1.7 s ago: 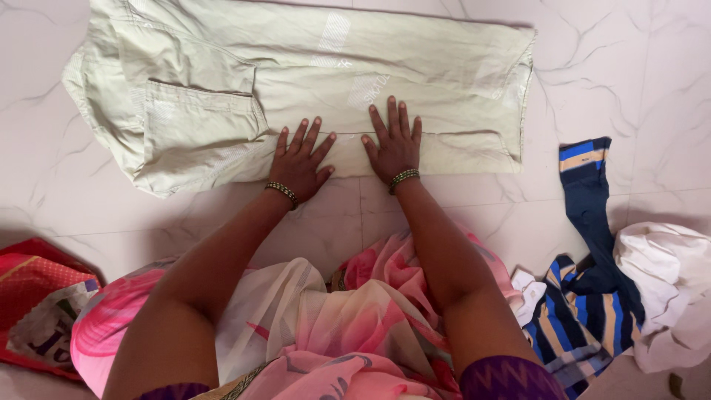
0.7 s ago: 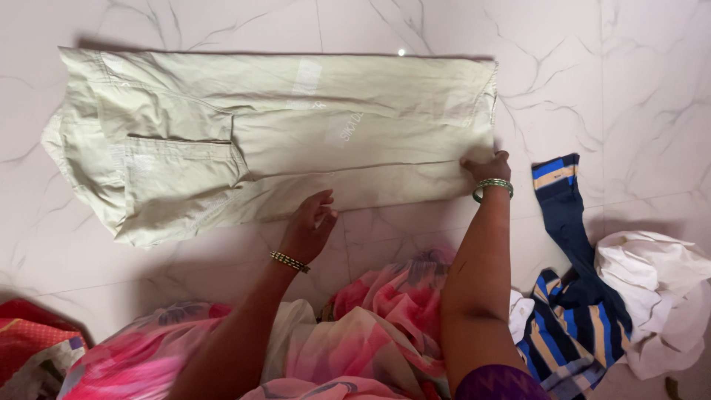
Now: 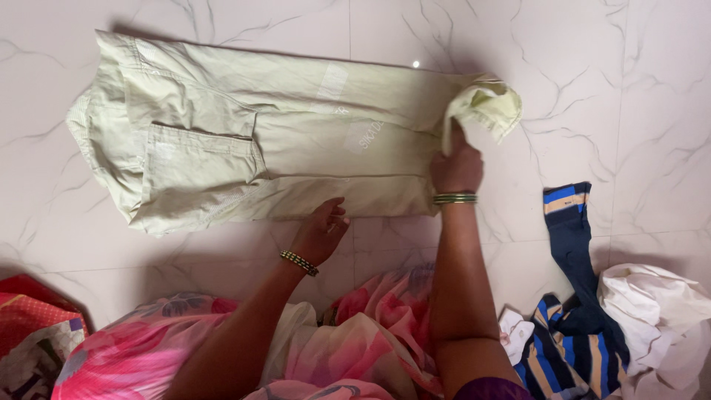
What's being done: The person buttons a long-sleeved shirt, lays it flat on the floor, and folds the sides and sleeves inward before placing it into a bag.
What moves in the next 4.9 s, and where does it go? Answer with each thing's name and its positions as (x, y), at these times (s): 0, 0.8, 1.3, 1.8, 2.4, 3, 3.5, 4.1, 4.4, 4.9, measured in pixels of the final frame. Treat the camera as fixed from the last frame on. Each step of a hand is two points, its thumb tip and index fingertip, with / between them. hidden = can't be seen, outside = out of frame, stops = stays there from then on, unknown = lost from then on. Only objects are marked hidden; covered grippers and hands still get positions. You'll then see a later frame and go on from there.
pale green long-sleeved shirt: (287, 136) (261, 130) (262, 134) (258, 133) (255, 135) (266, 139) (278, 147) (275, 164) (279, 164) (271, 163)
left hand: (347, 220)/(342, 200) (345, 221)/(339, 197) (347, 221)/(340, 203) (348, 223)/(342, 204) (348, 223)/(342, 206) (337, 228)/(345, 197) (332, 219)/(338, 209) (376, 251)/(378, 236) (379, 283)/(386, 251) (388, 246)/(383, 215)
right hand: (445, 157)/(453, 121) (365, 196)/(373, 173) (369, 186)/(377, 156) (359, 190)/(375, 163) (385, 148)/(399, 121) (426, 152)/(450, 151) (430, 187)/(448, 165) (443, 185)/(464, 180) (439, 179)/(457, 179) (430, 173)/(442, 171)

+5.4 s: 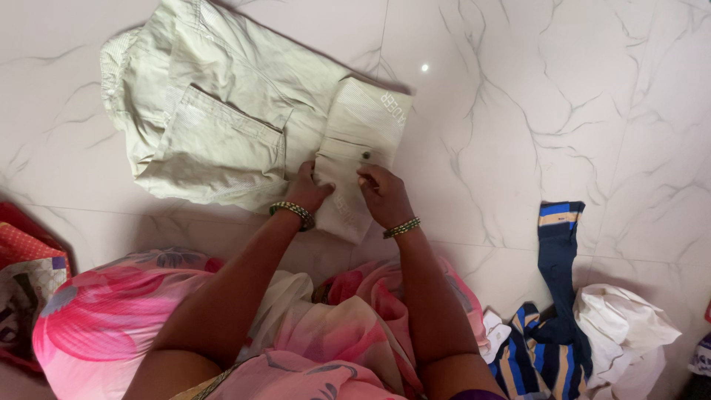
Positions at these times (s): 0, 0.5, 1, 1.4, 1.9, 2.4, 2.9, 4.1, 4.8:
pale green long-sleeved shirt: (253, 122) (253, 117) (258, 122) (250, 122) (260, 125) (294, 159) (296, 152) (330, 166) (341, 153)
left hand: (338, 185)/(321, 165) (315, 178)/(308, 148) (332, 193)/(326, 156) (339, 196)/(325, 158) (348, 206)/(335, 168) (337, 164)/(366, 173) (316, 186)/(298, 161) (320, 174)/(305, 138) (272, 146)/(267, 118)
right hand: (361, 177)/(362, 161) (338, 209)/(337, 189) (343, 165)/(358, 133) (384, 152)/(403, 143) (374, 171)/(396, 154) (354, 188)/(377, 146) (334, 175)/(344, 142) (430, 164)/(456, 156) (514, 176)/(533, 163)

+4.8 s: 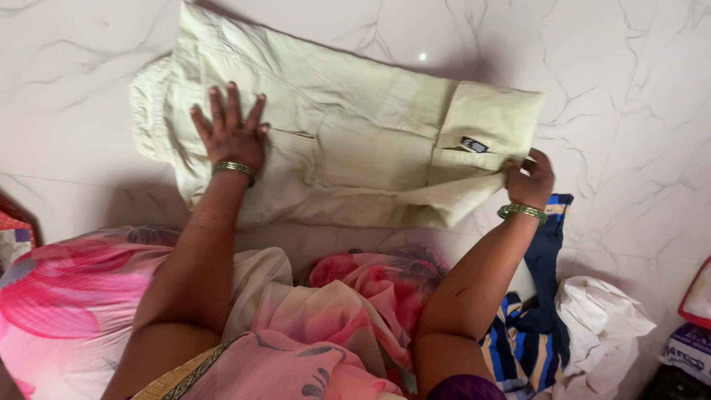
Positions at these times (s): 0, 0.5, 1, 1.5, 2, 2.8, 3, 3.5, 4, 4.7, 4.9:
pale green long-sleeved shirt: (339, 136) (317, 123) (317, 122) (336, 129) (336, 128) (341, 127) (341, 127) (334, 127) (333, 129) (293, 120) (289, 120)
left hand: (266, 125)/(261, 95) (288, 127)/(278, 93) (286, 120)/(282, 94) (283, 118)/(279, 90) (284, 116)/(279, 88) (315, 138)/(310, 104) (311, 134)/(305, 103) (304, 118)/(286, 94) (307, 121)/(294, 107) (317, 131)/(304, 116) (324, 136)/(311, 121)
right hand: (511, 167)/(531, 155) (413, 166)/(463, 128) (442, 157)/(453, 140) (573, 181)/(584, 180) (505, 158)/(521, 156) (501, 145)/(519, 130) (527, 161)/(547, 161) (510, 167)/(528, 192) (518, 171)/(536, 169) (328, 204)/(342, 169) (379, 214)/(391, 171)

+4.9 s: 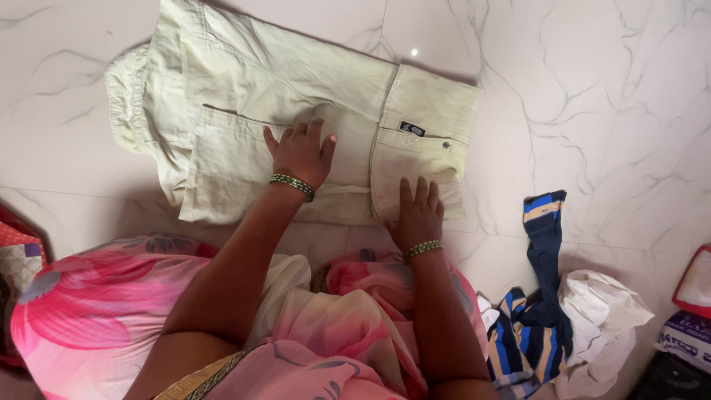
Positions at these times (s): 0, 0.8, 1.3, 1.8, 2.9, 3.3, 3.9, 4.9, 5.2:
pale green long-sleeved shirt: (295, 122) (304, 119) (299, 125) (295, 125) (300, 136) (269, 128) (262, 125) (264, 127) (331, 148)
left hand: (332, 139)/(318, 122) (349, 150)/(338, 134) (379, 187)/(364, 161) (382, 200)/(377, 186) (363, 146)/(360, 134) (342, 132)/(343, 133) (304, 161)/(273, 119) (328, 180)/(314, 136) (376, 195)/(370, 153)
right hand: (389, 219)/(402, 175) (418, 212)/(423, 182) (400, 236)/(401, 199) (419, 146)/(433, 122) (437, 183)/(452, 155) (323, 175)/(346, 133) (312, 177)/(316, 143) (365, 158)/(385, 137) (412, 162)/(424, 130)

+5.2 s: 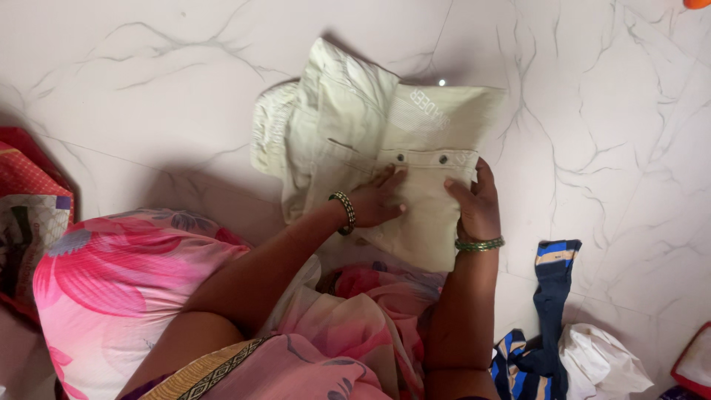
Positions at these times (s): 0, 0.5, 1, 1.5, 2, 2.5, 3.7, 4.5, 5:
pale green long-sleeved shirt: (372, 156) (353, 152) (345, 151) (342, 149) (342, 148) (342, 148) (351, 175) (368, 144) (362, 149)
left hand: (403, 207)/(403, 168) (369, 131)/(362, 114) (327, 133)/(306, 117) (314, 124)/(299, 111) (358, 140)/(357, 103) (355, 145)/(353, 112) (350, 154)/(343, 116) (363, 159)/(376, 135) (357, 168)/(354, 136)
right hand: (447, 183)/(461, 156) (352, 193)/(373, 145) (325, 191)/(339, 153) (313, 188)/(323, 152) (365, 158)/(376, 131) (359, 162)/(367, 134) (366, 178)/(388, 159) (376, 141)/(402, 131) (374, 152)/(401, 145)

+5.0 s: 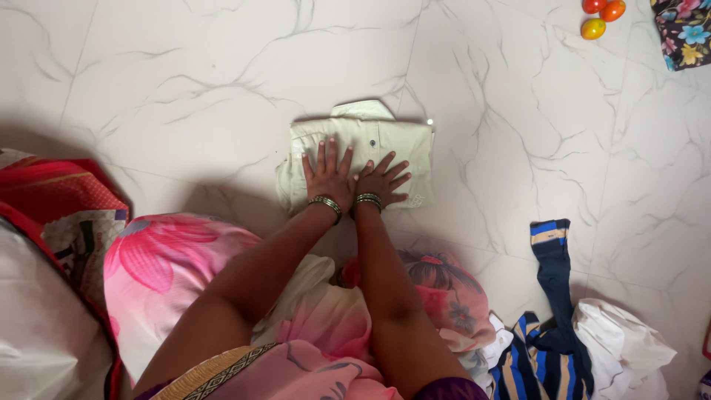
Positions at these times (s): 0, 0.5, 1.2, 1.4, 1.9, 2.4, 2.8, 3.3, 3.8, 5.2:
pale green long-sleeved shirt: (358, 159) (363, 164) (367, 152) (370, 154) (368, 120) (373, 165) (374, 168) (370, 166) (375, 170) (369, 165)
left hand: (355, 176)/(349, 147) (344, 182)/(341, 155) (303, 135)/(293, 119) (293, 131)/(286, 120) (272, 122)/(275, 124) (311, 152)/(290, 139) (322, 177)/(293, 160) (307, 162)/(303, 142) (318, 154)/(291, 145) (301, 130)/(303, 136)
right hand: (370, 161)/(395, 152) (385, 170)/(403, 153) (321, 210)/(331, 167) (334, 185)/(334, 159) (388, 141)/(391, 126) (431, 185)/(446, 175) (440, 161)/(471, 155) (442, 168)/(439, 161) (437, 168)/(449, 164) (434, 168)/(446, 169)

